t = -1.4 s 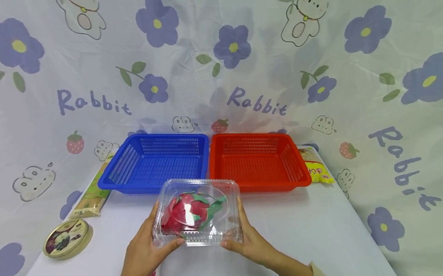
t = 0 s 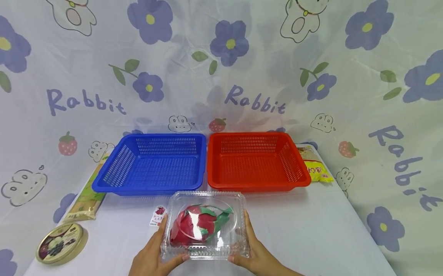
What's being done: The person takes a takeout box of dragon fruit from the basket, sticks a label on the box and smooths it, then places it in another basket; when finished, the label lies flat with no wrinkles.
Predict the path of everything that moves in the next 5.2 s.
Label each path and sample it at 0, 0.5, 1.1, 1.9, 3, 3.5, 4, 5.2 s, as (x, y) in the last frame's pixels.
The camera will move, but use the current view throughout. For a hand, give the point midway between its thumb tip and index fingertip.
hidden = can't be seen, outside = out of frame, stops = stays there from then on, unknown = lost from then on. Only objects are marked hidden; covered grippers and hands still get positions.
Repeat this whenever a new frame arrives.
left hand: (171, 237) (174, 237) (176, 237) (177, 238) (146, 226) (149, 222) (154, 226) (146, 219)
right hand: (233, 233) (234, 234) (235, 232) (237, 230) (246, 230) (247, 231) (247, 232) (250, 227)

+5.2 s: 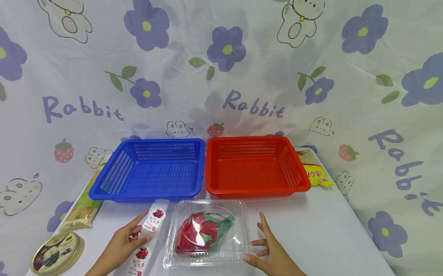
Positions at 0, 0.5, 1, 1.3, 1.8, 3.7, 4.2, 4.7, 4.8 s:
dragon fruit label sticker: (155, 219) (167, 211) (187, 212) (198, 223) (203, 225) (227, 206) (229, 210) (226, 214) (226, 214)
white label backing strip: (149, 236) (161, 222) (179, 226) (189, 236) (195, 241) hidden hidden (150, 242) (150, 242)
left hand: (143, 226) (154, 217) (174, 220) (183, 229) (192, 233) unknown
right hand: (249, 233) (244, 224) (205, 237) (196, 236) (195, 231) (224, 208) (224, 212) (222, 217) (222, 217)

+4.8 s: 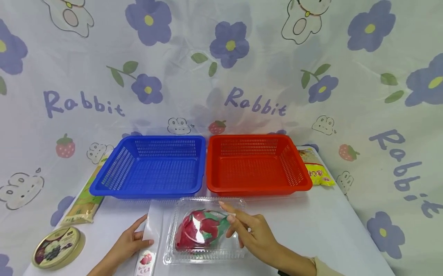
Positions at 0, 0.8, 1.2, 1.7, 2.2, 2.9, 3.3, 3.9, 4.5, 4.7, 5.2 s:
dragon fruit label sticker: (226, 212) (223, 216) (222, 217) (221, 214) (216, 216) (212, 220) stops
left hand: (146, 230) (143, 228) (143, 229) (144, 222) (180, 233) (200, 233) (200, 232) (201, 232) (203, 220) stops
right hand: (222, 215) (218, 220) (218, 221) (216, 217) (210, 216) (206, 220) stops

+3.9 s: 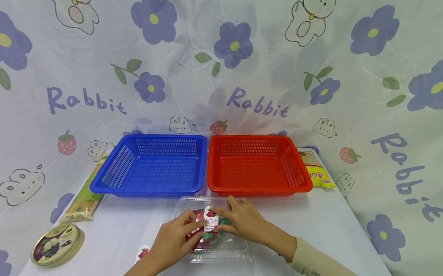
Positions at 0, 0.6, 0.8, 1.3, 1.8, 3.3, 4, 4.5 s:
left hand: (202, 231) (204, 219) (205, 220) (205, 221) (199, 220) (174, 233) (177, 235) (178, 237)
right hand: (207, 223) (208, 225) (207, 224) (208, 222) (211, 221) (239, 230) (236, 236) (234, 236)

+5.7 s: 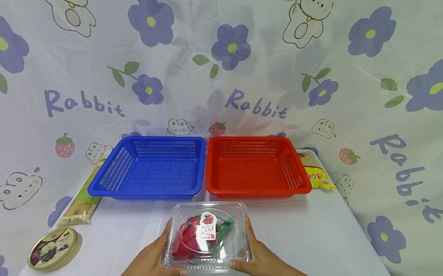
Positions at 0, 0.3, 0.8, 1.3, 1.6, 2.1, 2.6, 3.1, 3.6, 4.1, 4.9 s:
clear takeout box of dragon fruit: (206, 236) (206, 235) (207, 235) (207, 234) (209, 233) (210, 230) (213, 226) (214, 224) (215, 218) (215, 213) (218, 200)
dragon fruit label sticker: (208, 226) (208, 226) (208, 225) (210, 225) (212, 223) (214, 219) (216, 215) (216, 211) (218, 205) (218, 200) (222, 188)
right hand: (233, 237) (236, 235) (237, 231) (240, 228) (243, 224) (246, 220) (249, 217) (250, 213) (253, 207) (253, 201) (255, 191)

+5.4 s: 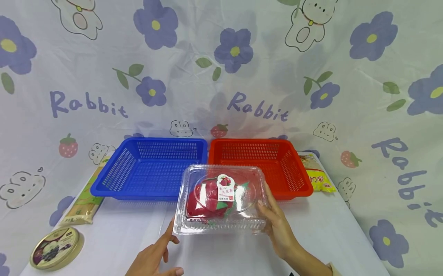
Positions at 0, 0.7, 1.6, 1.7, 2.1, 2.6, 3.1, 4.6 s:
clear takeout box of dragon fruit: (222, 199) (225, 195) (228, 190) (228, 189) (229, 188) (230, 186) (234, 182) (236, 178)
dragon fruit label sticker: (226, 188) (228, 184) (232, 179) (232, 179) (232, 177) (233, 176) (237, 172) (239, 168)
left hand: (175, 243) (176, 244) (176, 245) (176, 245) (178, 245) (178, 245) (179, 244) (190, 233)
right hand: (259, 191) (260, 188) (263, 186) (263, 185) (263, 184) (263, 182) (266, 178) (268, 174)

